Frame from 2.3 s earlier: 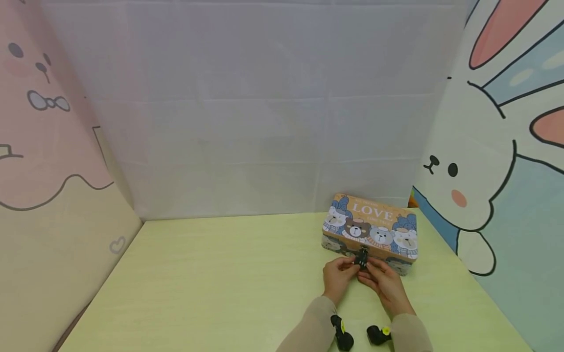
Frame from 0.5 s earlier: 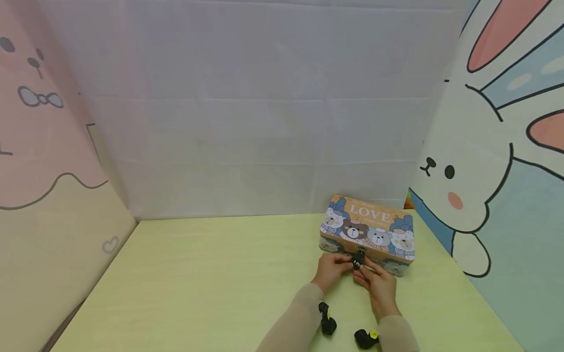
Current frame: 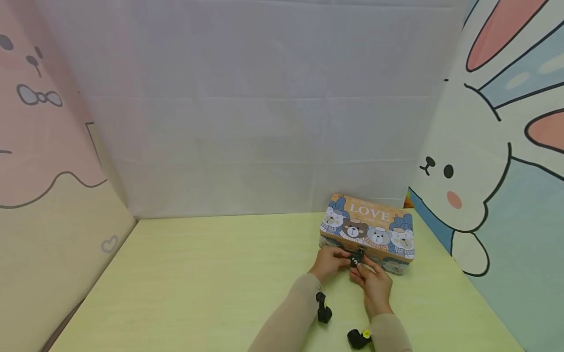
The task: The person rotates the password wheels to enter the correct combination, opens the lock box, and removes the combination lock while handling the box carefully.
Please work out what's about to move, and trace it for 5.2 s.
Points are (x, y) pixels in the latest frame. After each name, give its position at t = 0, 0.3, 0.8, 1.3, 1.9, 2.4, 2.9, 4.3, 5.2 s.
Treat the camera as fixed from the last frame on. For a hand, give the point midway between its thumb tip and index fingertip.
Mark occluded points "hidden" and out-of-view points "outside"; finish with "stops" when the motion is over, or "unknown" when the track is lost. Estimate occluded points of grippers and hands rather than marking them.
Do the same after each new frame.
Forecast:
small black combination padlock: (356, 259) (357, 258) (358, 257) (359, 258) (360, 259) (357, 259) (349, 260) (326, 277) (318, 296)
left hand: (349, 260) (349, 258) (350, 257) (352, 257) (353, 261) (350, 260) (344, 260) (322, 277) (315, 300)
right hand: (358, 260) (358, 260) (359, 261) (361, 262) (363, 263) (361, 261) (353, 261) (329, 271) (321, 290)

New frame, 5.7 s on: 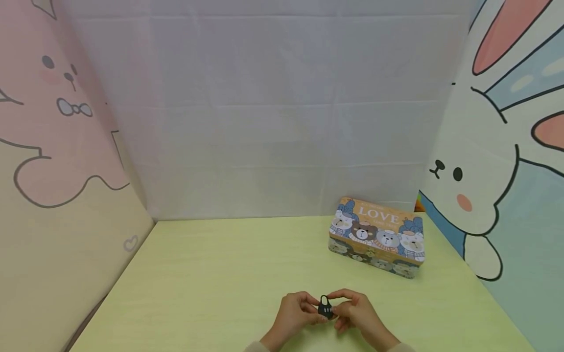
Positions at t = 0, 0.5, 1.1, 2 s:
small black combination padlock: (325, 309) (324, 321) (323, 325) (322, 327)
left hand: (322, 313) (320, 327) (319, 332) (320, 336)
right hand: (327, 303) (325, 317) (324, 322) (324, 323)

